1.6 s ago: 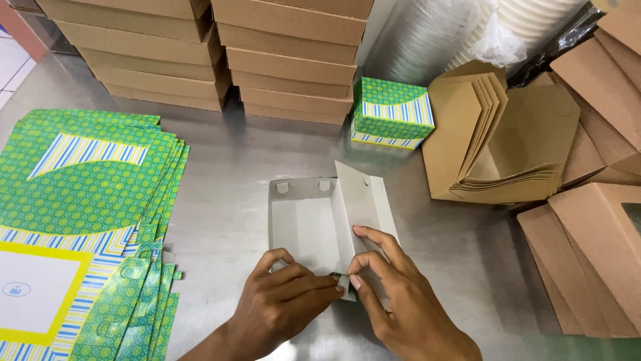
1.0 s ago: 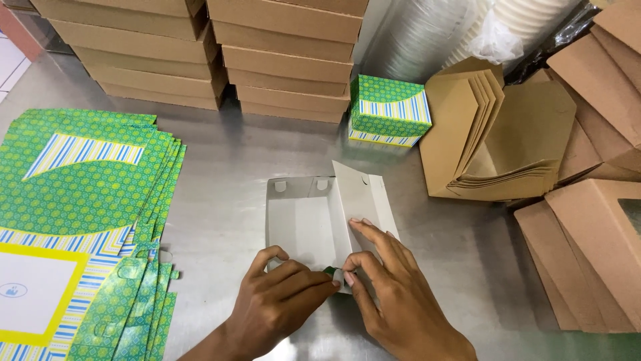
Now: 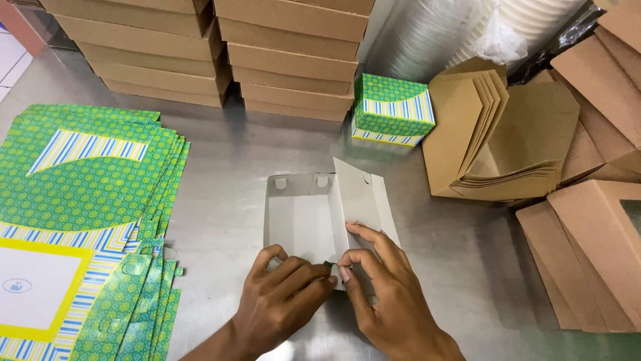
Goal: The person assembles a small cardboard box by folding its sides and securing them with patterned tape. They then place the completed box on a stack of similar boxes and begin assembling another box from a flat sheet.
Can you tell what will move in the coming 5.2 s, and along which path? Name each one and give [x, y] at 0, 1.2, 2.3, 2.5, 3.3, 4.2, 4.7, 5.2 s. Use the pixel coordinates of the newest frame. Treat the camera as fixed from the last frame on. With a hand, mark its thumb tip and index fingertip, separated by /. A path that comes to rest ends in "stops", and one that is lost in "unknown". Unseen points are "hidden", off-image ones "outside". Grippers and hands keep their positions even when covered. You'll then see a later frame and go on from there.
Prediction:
green patterned cardboard box: [324, 231] [338, 247] [346, 260] [347, 261] [348, 269] [302, 226] [323, 220] [338, 226]
left hand: [328, 268]/[324, 287] [332, 294]/[337, 293] [334, 311]/[338, 315] [340, 316]/[346, 313] [335, 327]/[344, 319] [344, 315]/[338, 273] [294, 312]/[284, 276] [341, 312]/[331, 275]
right hand: [345, 270]/[340, 269] [347, 286]/[342, 289] [346, 291]/[346, 299] [344, 294]/[345, 302] [378, 254]/[362, 256] [349, 238]/[342, 262] [376, 221]/[373, 217] [394, 222]/[402, 209]

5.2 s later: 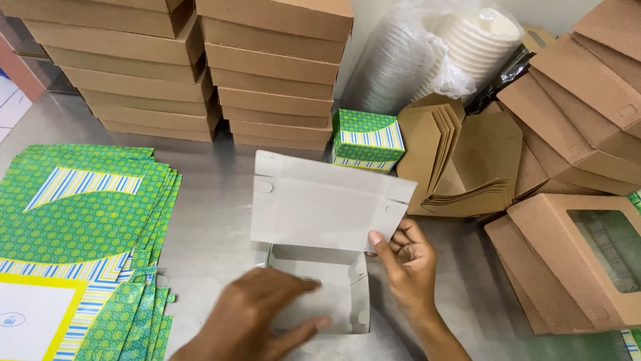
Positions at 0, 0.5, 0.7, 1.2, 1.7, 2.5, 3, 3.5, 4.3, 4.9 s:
green patterned cardboard box: [322, 244] [286, 287] [285, 288] [286, 288] [278, 286] [279, 269] [284, 263] [277, 263] [268, 264] [269, 264]
left hand: [327, 321]/[317, 287] [326, 350]/[308, 271] [335, 346]/[314, 271] [330, 327]/[319, 278] [309, 313]/[294, 280] [314, 303]/[318, 292] [310, 294]/[309, 289] [316, 301]/[309, 297] [317, 300]/[315, 295] [320, 307]/[319, 292]
right hand: [373, 237]/[380, 225] [351, 294]/[355, 278] [347, 285]/[352, 285] [331, 294]/[358, 289] [324, 302]/[345, 279] [349, 270]/[350, 261] [345, 286]/[351, 280] [338, 293]/[337, 286] [334, 293]/[336, 286] [332, 291]/[331, 285]

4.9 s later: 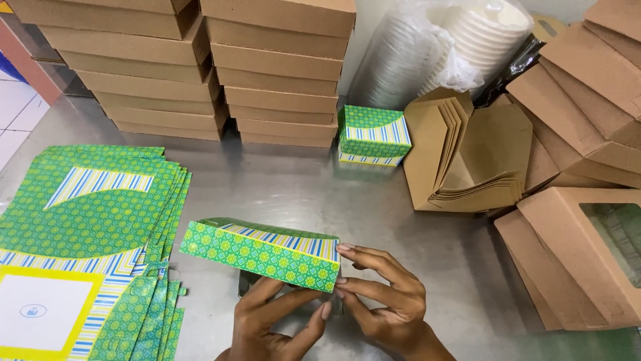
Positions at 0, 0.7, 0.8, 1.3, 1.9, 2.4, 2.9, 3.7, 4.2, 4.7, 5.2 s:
green patterned cardboard box: [275, 261] [332, 256] [343, 252] [339, 247] [334, 235] [332, 226] [332, 230] [332, 232] [336, 235] [339, 237] [338, 244]
left hand: [327, 303]/[326, 289] [316, 289]/[314, 282] [304, 275]/[288, 281] [279, 255]/[279, 259] [306, 277]/[307, 274] [319, 289]/[316, 283] [330, 299]/[325, 289] [326, 295]/[320, 295] [326, 296]/[325, 291] [322, 291]/[324, 289] [319, 287]/[302, 266]
right hand: [338, 287]/[337, 282] [404, 240]/[414, 237] [416, 229]/[423, 225] [402, 230]/[433, 206] [347, 284]/[346, 288] [358, 272]/[362, 278] [344, 285]/[347, 284] [339, 290]/[344, 285] [336, 295]/[339, 287] [336, 293]/[339, 286] [340, 294]/[329, 282]

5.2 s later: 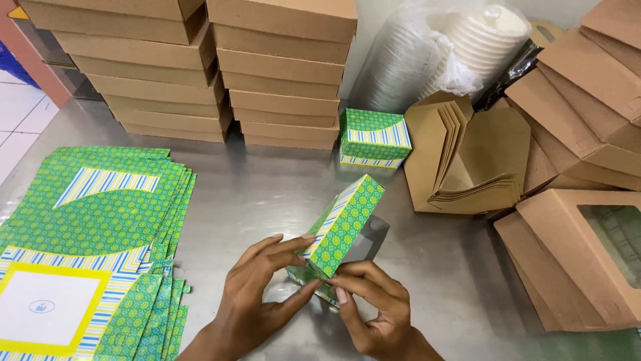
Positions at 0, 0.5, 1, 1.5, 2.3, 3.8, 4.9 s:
green patterned cardboard box: [339, 241] [319, 232] [314, 253] [321, 250] [336, 209] [305, 222] [326, 218]
left hand: [320, 283]/[303, 262] [269, 239]/[255, 219] [259, 221]/[260, 197] [274, 230]/[269, 190] [326, 302]/[262, 213] [311, 285]/[270, 207] [303, 264]/[289, 212]
right hand: [340, 290]/[330, 278] [390, 235]/[402, 210] [360, 241]/[355, 226] [378, 230]/[370, 220] [379, 237]/[392, 214] [340, 274]/[330, 246] [359, 241]/[370, 208]

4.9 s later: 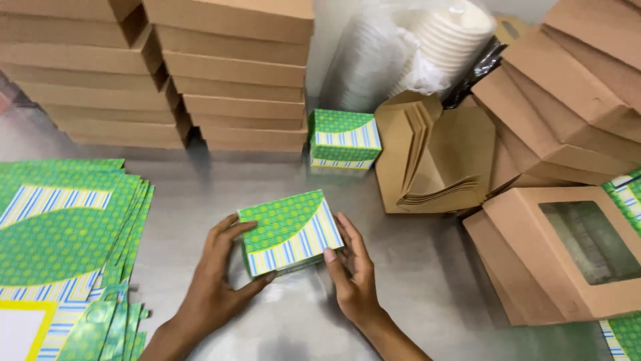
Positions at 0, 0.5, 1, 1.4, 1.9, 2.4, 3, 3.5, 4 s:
green patterned cardboard box: [288, 235] [328, 151] [363, 118] [353, 100] [361, 110] stops
flat green patterned box sheet: [35, 291] [35, 291] [35, 291] [35, 291] [35, 291] [35, 291] [35, 291] outside outside
left hand: [271, 278]/[254, 225] [297, 198]/[286, 139] [333, 154]/[335, 111] [326, 135]/[323, 101] [328, 139]/[315, 103] [278, 224]/[267, 180] [158, 322]/[110, 265] [118, 310]/[100, 330] outside
right hand: [328, 253]/[339, 216] [363, 224]/[349, 217] [360, 225]/[344, 223] [358, 229]/[346, 226] [356, 229]/[347, 224] [341, 248]/[332, 249] [163, 316]/[147, 313] [152, 314]/[136, 314] [142, 328]/[130, 327]

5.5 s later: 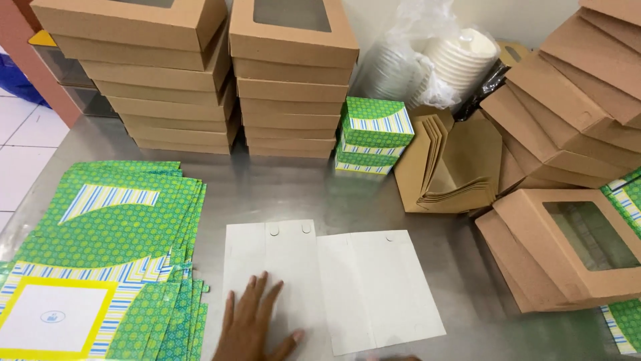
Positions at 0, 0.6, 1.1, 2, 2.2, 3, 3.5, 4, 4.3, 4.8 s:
flat green patterned box sheet: [322, 293] [313, 298] [309, 299] [304, 293] [302, 295] [297, 289] [291, 293] [292, 281] [281, 286] [280, 288]
left hand: [302, 334]/[280, 283] [300, 344]/[274, 287] [402, 348]/[379, 302] [272, 319]/[248, 280] [273, 320]/[246, 277] [325, 257]/[321, 220] [377, 248]/[380, 243] [368, 226]/[373, 214] [377, 293]/[368, 246] [387, 285]/[377, 236]
right hand: [369, 333]/[379, 356] [369, 318]/[374, 284] [405, 311]/[410, 278] [292, 347]/[299, 310] [369, 321]/[378, 286] [413, 307]/[424, 280] [412, 305]/[424, 279] [402, 259]/[426, 277] [388, 257]/[420, 259] [383, 251]/[374, 243]

